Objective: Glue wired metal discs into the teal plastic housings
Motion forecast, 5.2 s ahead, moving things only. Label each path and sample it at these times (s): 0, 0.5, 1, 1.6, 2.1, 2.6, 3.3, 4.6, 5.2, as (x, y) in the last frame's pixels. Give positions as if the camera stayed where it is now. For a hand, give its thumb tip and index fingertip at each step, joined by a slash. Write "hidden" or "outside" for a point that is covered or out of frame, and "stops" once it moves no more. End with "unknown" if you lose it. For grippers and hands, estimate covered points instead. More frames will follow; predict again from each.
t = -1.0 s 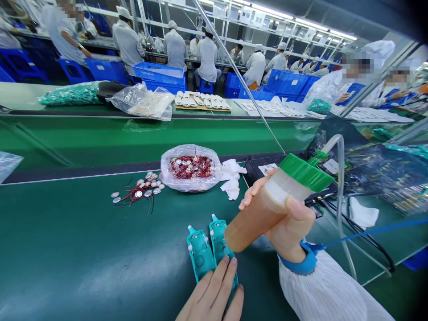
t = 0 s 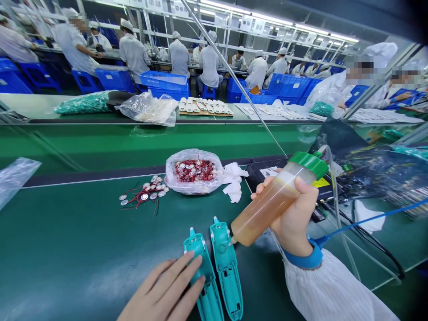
glue dispenser syringe with green cap: (278, 200) (307, 193) (325, 190) (321, 192) (273, 210) (261, 215) stops
teal plastic housing: (204, 281) (202, 282) (211, 279) (230, 275) (226, 270) stops
teal plastic housing: (227, 267) (226, 268) (229, 263) (233, 248) (229, 242) stops
left hand: (185, 304)/(205, 279) (204, 272)/(227, 241) (215, 272)/(228, 226) (206, 255)/(212, 220) (198, 269)/(205, 244) (200, 273)/(207, 247) (201, 272)/(207, 248) (200, 272)/(206, 246) (201, 272)/(209, 239)
right hand: (297, 179)/(277, 172) (342, 177)/(317, 169) (367, 176)/(335, 169) (359, 177)/(328, 167) (297, 191)/(273, 181) (277, 199)/(262, 186) (272, 201)/(257, 188) (275, 199)/(262, 186) (276, 201)/(263, 187)

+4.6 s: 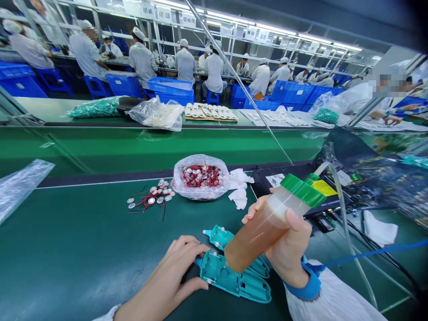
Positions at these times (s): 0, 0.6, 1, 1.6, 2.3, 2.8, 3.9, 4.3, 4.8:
glue dispenser syringe with green cap: (271, 223) (272, 224) (271, 223) (277, 226) (284, 226) (278, 226) (286, 234) (276, 231) (257, 228)
teal plastic housing: (233, 278) (233, 278) (233, 278) (233, 278) (233, 278) (233, 278) (235, 276) (236, 281) (236, 290)
left hand: (207, 279)/(213, 252) (208, 280)/(216, 246) (207, 279)/(215, 245) (208, 279)/(217, 246) (208, 280)/(216, 246) (209, 279)/(215, 256) (209, 279)/(215, 253) (212, 283)/(219, 249) (212, 288)/(219, 256)
right hand: (286, 208)/(272, 194) (288, 211)/(273, 195) (284, 209)/(273, 195) (294, 219)/(279, 198) (303, 222)/(284, 195) (296, 221)/(279, 197) (302, 248)/(274, 218) (284, 239)/(261, 200) (263, 217)/(247, 218)

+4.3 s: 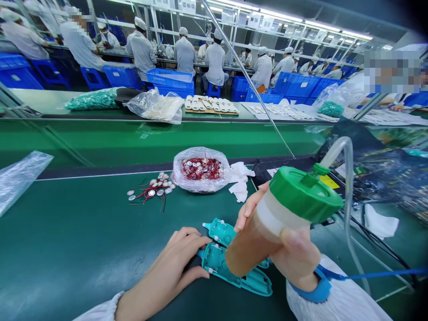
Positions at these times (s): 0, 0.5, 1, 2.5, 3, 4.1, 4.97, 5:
glue dispenser syringe with green cap: (278, 221) (258, 219) (260, 219) (262, 217) (260, 218) (261, 215) (267, 216) (267, 217)
teal plastic housing: (235, 270) (235, 279) stops
left hand: (211, 272)/(218, 240) (211, 276)/(219, 247) (212, 276)/(221, 240) (212, 277)/(219, 247) stops
right hand: (285, 230)/(262, 191) (263, 207)/(247, 209) (268, 209)/(248, 214) (270, 206)/(252, 201) (268, 205)/(251, 207) (271, 200)/(256, 193) (272, 207)/(259, 201) (271, 207)/(259, 204)

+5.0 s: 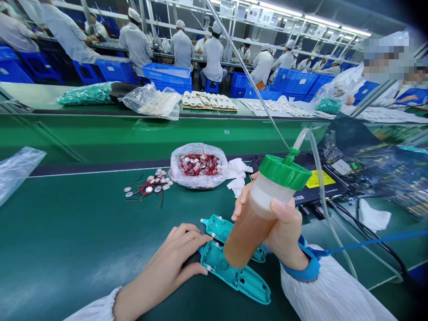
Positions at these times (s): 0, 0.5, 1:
right hand: (268, 200)/(256, 198) (270, 191)/(256, 192) (285, 187)/(266, 192)

